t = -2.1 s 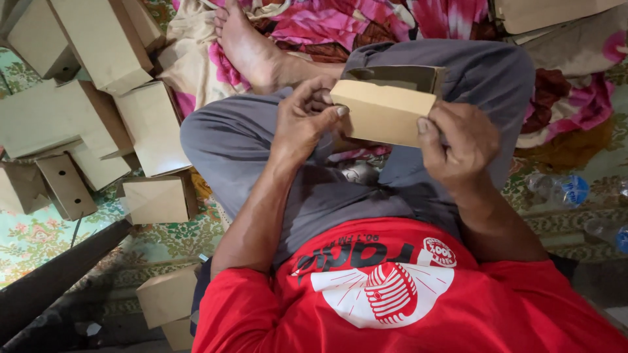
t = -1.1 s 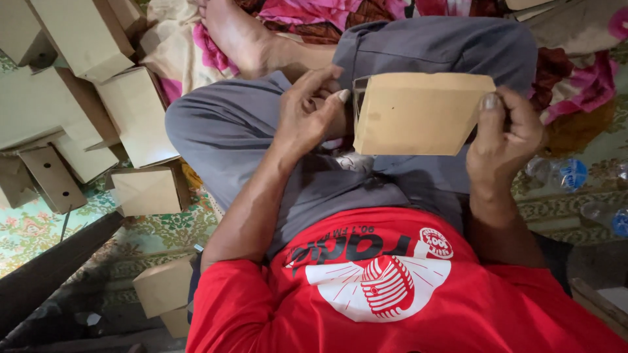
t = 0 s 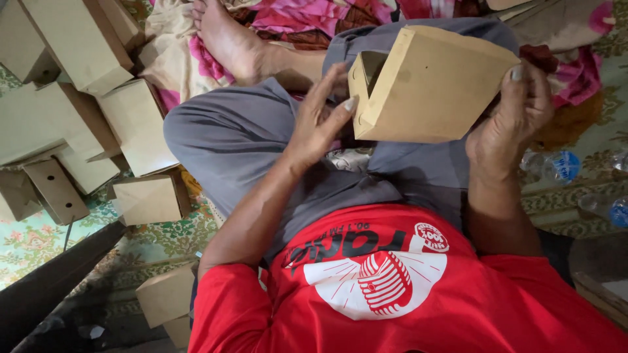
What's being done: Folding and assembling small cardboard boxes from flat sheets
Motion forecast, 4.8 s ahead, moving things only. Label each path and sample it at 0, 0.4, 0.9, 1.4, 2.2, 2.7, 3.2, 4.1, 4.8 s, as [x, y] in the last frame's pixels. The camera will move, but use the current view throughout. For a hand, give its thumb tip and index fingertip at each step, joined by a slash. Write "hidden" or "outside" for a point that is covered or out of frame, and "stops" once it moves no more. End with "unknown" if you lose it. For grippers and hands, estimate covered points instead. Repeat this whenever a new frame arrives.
small brown cardboard box: [427, 86] [431, 97] [430, 95] [427, 98] [409, 114] [407, 113] [407, 115] [368, 106] [359, 91]
left hand: [351, 103]/[344, 70] [372, 152]/[361, 87] [368, 138]/[360, 102] [359, 125]/[353, 118] [323, 86]/[328, 82] [342, 95]/[355, 95] [353, 116]/[359, 91] [311, 84]/[310, 65] [298, 77]/[299, 63]
right hand: [515, 72]/[504, 68] [522, 88]/[510, 89] [519, 97]/[507, 99] [514, 100]/[503, 101] [484, 92]/[476, 90] [474, 85]/[468, 85] [476, 88]/[476, 76] [406, 130]/[411, 120] [409, 118]/[405, 113]

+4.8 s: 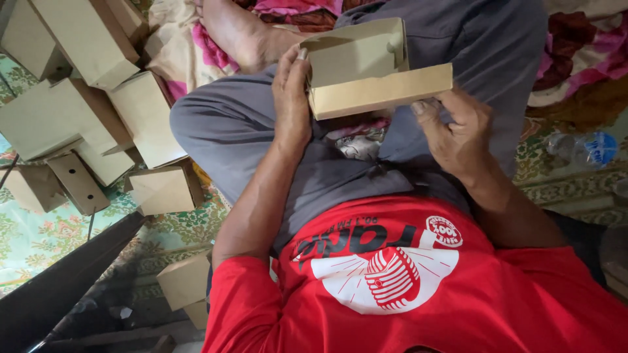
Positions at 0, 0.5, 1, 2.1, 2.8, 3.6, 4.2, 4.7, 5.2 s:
small brown cardboard box: [368, 74] [374, 88] [369, 114] [377, 108] [371, 108] [346, 125] [352, 125] [349, 132] [356, 127]
left hand: [303, 60]/[305, 46] [305, 71]/[310, 56] [315, 105]/[316, 84] [309, 89]/[309, 83] [319, 95]/[317, 87] [329, 103]/[324, 85] [339, 117]/[321, 83] [336, 110]/[325, 84] [335, 109]/[324, 83]
right hand: [421, 101]/[417, 96] [417, 116]/[420, 115] [408, 132]/[418, 137] [403, 133]/[403, 115] [409, 155]/[436, 120] [323, 150]/[325, 143] [329, 176]/[345, 176] [334, 157]/[325, 133] [345, 128]/[344, 92]

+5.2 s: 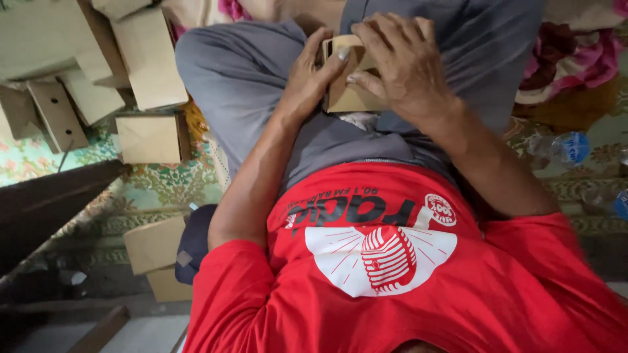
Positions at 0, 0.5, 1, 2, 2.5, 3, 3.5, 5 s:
small brown cardboard box: [361, 76] [370, 70] [364, 56] [379, 59] [397, 91] [401, 93] [398, 100] [386, 100]
left hand: [343, 52]/[335, 34] [341, 50]/[333, 32] [319, 38]/[324, 22] [362, 90]/[335, 21] [377, 115]/[355, 44] [379, 122]/[368, 54] [360, 94]/[363, 55] [347, 95]/[352, 57]
right hand: [351, 75]/[357, 27] [420, 56]/[429, 29] [413, 64]/[410, 56] [431, 70]/[442, 50] [449, 87]/[452, 72] [411, 101]/[420, 74] [410, 115]/[414, 89] [398, 108]/[399, 84]

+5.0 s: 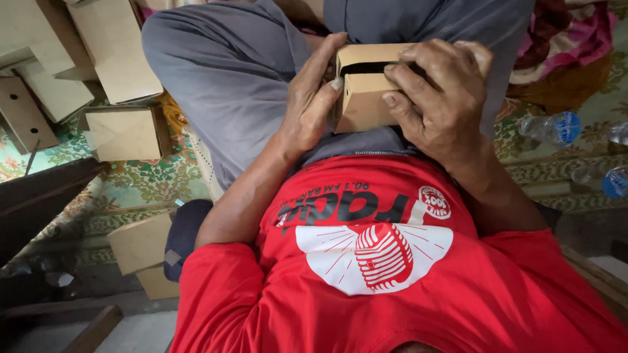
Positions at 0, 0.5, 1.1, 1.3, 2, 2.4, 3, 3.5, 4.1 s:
left hand: [336, 82]/[340, 39] [338, 84]/[344, 43] [338, 81]/[345, 41] [340, 82]/[345, 41] [335, 75]/[344, 41] [335, 72]/[340, 41] [332, 71]/[338, 42] [356, 90]/[343, 45] [336, 72]/[333, 36]
right hand: [391, 97]/[392, 69] [387, 91]/[390, 70] [388, 97]/[400, 81] [388, 94]/[400, 81] [391, 97]/[404, 87] [391, 112]/[404, 100] [389, 95]/[402, 90] [402, 96]/[418, 66] [435, 75]/[439, 37]

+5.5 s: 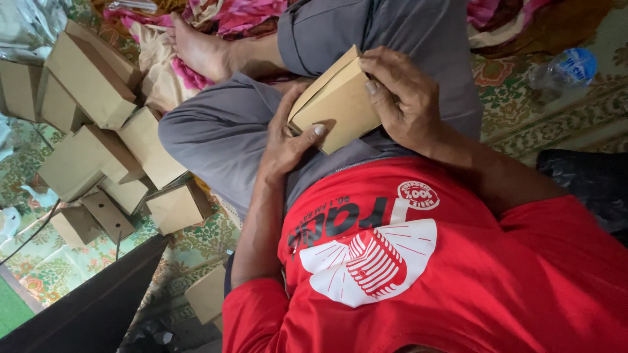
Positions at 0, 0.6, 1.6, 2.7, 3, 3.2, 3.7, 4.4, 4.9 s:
small brown cardboard box: [337, 101] [336, 97] [316, 104] [325, 114] [326, 115] [324, 114] [322, 112] [323, 112] [322, 107]
left hand: [322, 127]/[307, 89] [305, 132]/[303, 88] [305, 117]/[293, 95] [308, 117]/[299, 97] [311, 116]/[299, 96] [308, 113]/[297, 95] [330, 128]/[291, 82] [326, 127]/[293, 97] [321, 117]/[306, 101]
right hand: [370, 81]/[362, 62] [350, 100]/[358, 43] [313, 122]/[307, 100] [322, 107]/[315, 91] [326, 108]/[322, 83] [326, 107]/[323, 83] [313, 95]/[324, 85] [325, 95]/[336, 90] [322, 90]/[332, 86]

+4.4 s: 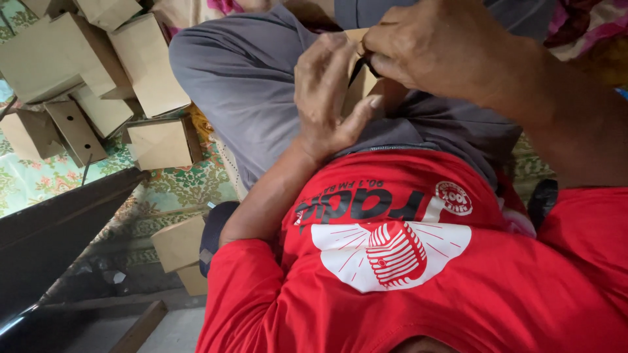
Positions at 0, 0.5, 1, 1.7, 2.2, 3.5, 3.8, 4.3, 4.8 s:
small brown cardboard box: [371, 75] [372, 68] [375, 64] [363, 46] [348, 37] [336, 35] [352, 25] outside outside
left hand: [373, 92]/[349, 45] [371, 80]/[362, 55] [364, 66]/[359, 53] [368, 52]/[343, 15] [314, 15]/outside [295, 23]/[299, 4] [320, 37]/[327, 20] [257, 6]/outside outside
right hand: [376, 57]/[389, 54] [375, 49]/[387, 48] [374, 44]/[394, 43] [380, 23]/[390, 32] outside [371, 6]/outside outside outside outside/[352, 4]

